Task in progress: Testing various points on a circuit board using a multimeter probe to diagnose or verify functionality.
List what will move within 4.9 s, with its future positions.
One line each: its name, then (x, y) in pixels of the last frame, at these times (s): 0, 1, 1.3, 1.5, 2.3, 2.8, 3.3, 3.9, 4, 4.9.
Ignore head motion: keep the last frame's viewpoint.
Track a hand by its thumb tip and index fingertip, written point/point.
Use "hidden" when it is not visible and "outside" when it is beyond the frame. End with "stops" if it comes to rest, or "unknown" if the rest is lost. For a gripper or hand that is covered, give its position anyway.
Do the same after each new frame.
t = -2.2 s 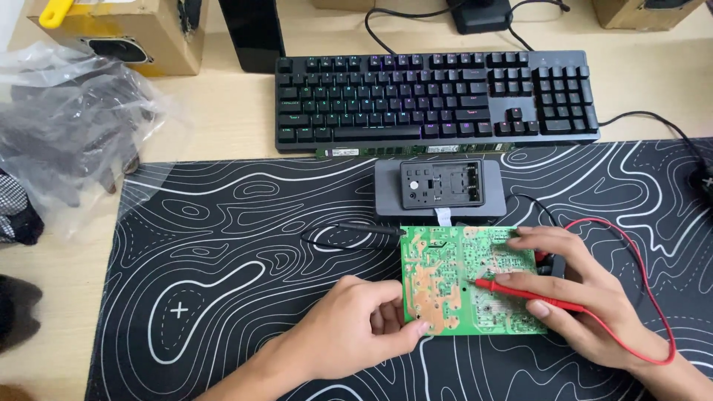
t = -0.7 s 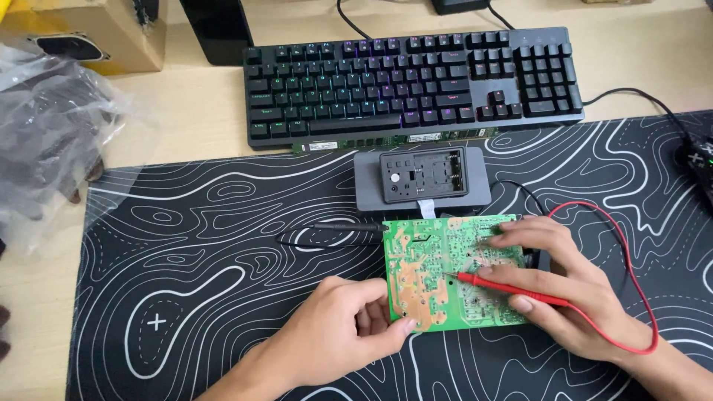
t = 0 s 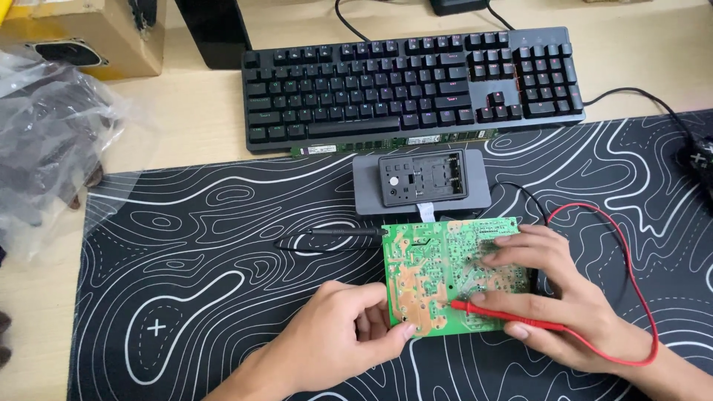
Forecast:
red multimeter probe: (506, 315) (480, 340) (477, 327) (482, 313) (486, 294) (499, 282) (517, 260) (518, 255) (520, 256) (523, 252)
left hand: (411, 333)/(378, 338) (412, 332)/(381, 335) (411, 332)/(379, 336) (411, 333)/(374, 336) (410, 332)/(379, 336) (410, 332)/(386, 336) (412, 333)/(377, 336) (410, 332)/(399, 332) (412, 334)/(389, 336) (409, 332)/(403, 329)
right hand: (514, 327)/(474, 300) (483, 352)/(451, 321) (481, 333)/(448, 306) (485, 318)/(457, 294) (490, 300)/(462, 280) (504, 292)/(478, 267) (523, 265)/(496, 243) (523, 261)/(499, 243) (525, 259)/(501, 243) (527, 259)/(506, 236)

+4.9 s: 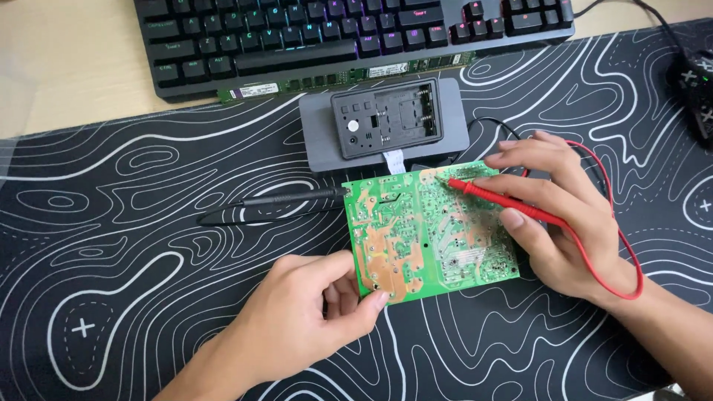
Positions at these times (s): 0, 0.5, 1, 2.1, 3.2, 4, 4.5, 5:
red multimeter probe: (506, 202) (502, 203) (503, 203) (514, 259) (486, 324) (464, 252) (479, 234) (487, 232)
left hand: (381, 302)/(375, 298) (381, 302)/(366, 304) (381, 303)/(368, 304) (383, 304)/(344, 312) (380, 301)/(347, 310) (382, 297)/(350, 308) (385, 298)/(346, 307) (383, 300)/(354, 311)
right hand: (510, 209)/(486, 184) (508, 212)/(483, 187) (507, 211)/(482, 188) (526, 274)/(485, 240) (490, 338)/(445, 302) (468, 261)/(433, 241) (488, 243)/(450, 217) (494, 242)/(456, 217)

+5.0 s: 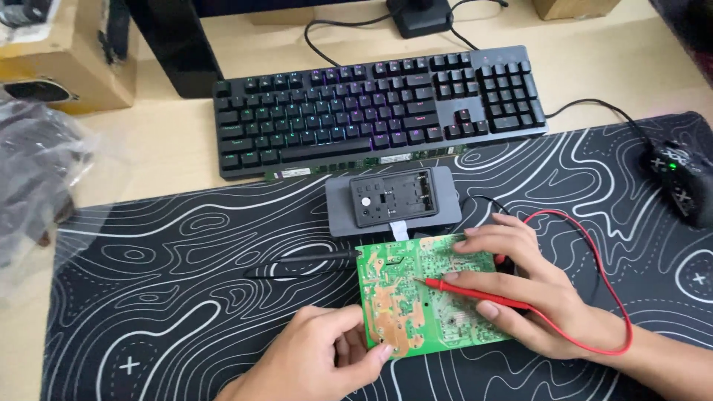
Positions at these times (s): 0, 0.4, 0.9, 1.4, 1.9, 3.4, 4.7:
red multimeter probe: (477, 294) (477, 292) (475, 298) (474, 301) (478, 312) (475, 338) (482, 306)
right hand: (483, 303)/(451, 280) (484, 300)/(452, 277) (481, 306)/(449, 285) (481, 308)/(449, 287) (488, 321)/(453, 297) (485, 345)/(447, 325) (492, 313)/(454, 299)

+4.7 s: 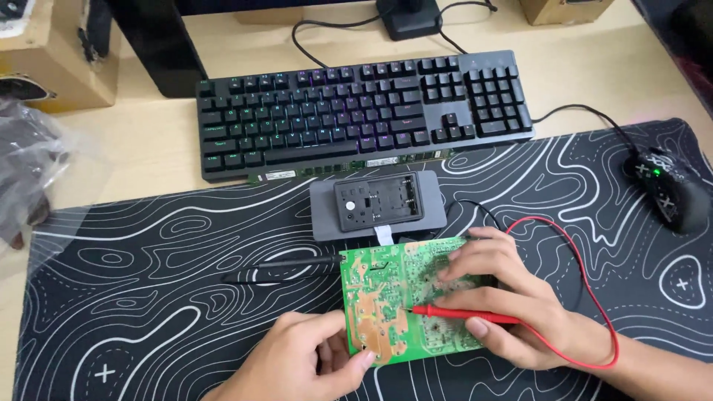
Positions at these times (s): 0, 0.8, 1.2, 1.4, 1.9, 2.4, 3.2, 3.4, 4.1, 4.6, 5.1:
red multimeter probe: (465, 314) (481, 285) (476, 317) (475, 315) (489, 300) (488, 286) (495, 284) (501, 284) (509, 279) (509, 291) (507, 308)
left hand: (374, 361)/(350, 367) (372, 362)/(346, 368) (374, 360)/(345, 369) (373, 360)/(346, 369) (375, 361)/(349, 369) (375, 362)/(349, 370) (372, 363)/(348, 367) (374, 364)/(348, 370) (375, 360)/(334, 368) stops
right hand: (475, 322)/(437, 307) (489, 294)/(456, 281) (458, 324)/(447, 312) (479, 335)/(439, 309) (457, 306)/(456, 299) (460, 288)/(460, 274) (467, 282)/(452, 274) (471, 279)/(457, 275) (476, 272)/(465, 268) (472, 283)/(460, 278) (470, 298)/(458, 295)

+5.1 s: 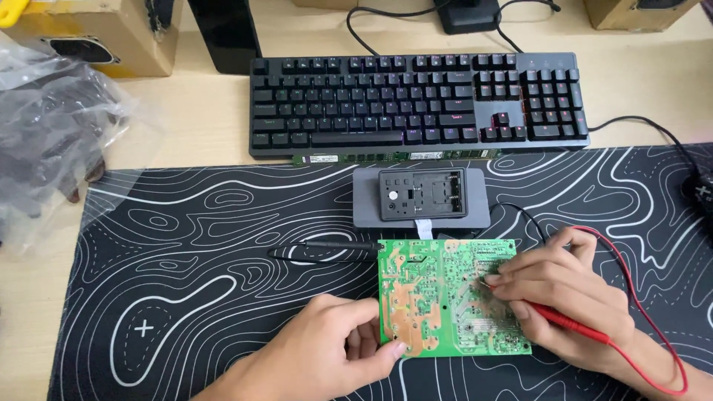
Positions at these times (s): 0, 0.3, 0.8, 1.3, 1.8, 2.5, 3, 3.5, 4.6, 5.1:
red multimeter probe: (550, 314) (547, 324) (554, 326) (532, 346) (528, 345) (509, 335) (510, 308) (533, 294) (559, 288) (556, 293)
right hand: (512, 300)/(497, 295) (506, 312)/(491, 303) (510, 314)/(496, 311) (495, 341)/(473, 332) (494, 346)/(469, 323) (498, 337)/(459, 309) (505, 311)/(471, 277) (523, 295)/(491, 270) (543, 279)/(516, 270) (542, 287)/(537, 283)

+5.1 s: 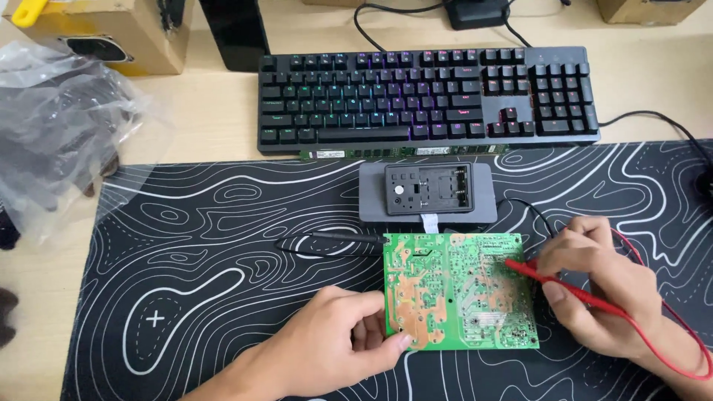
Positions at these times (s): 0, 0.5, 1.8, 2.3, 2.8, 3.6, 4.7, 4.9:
red multimeter probe: (564, 287) (557, 288) (564, 324) (550, 339) (511, 350) (494, 340) (510, 324) (506, 320)
right hand: (550, 282)/(545, 277) (535, 285)/(526, 274) (546, 320)/(530, 315) (533, 336)/(521, 334) (506, 356)/(485, 340) (494, 353)/(464, 326) (515, 334)/(485, 309) (508, 329)/(481, 307)

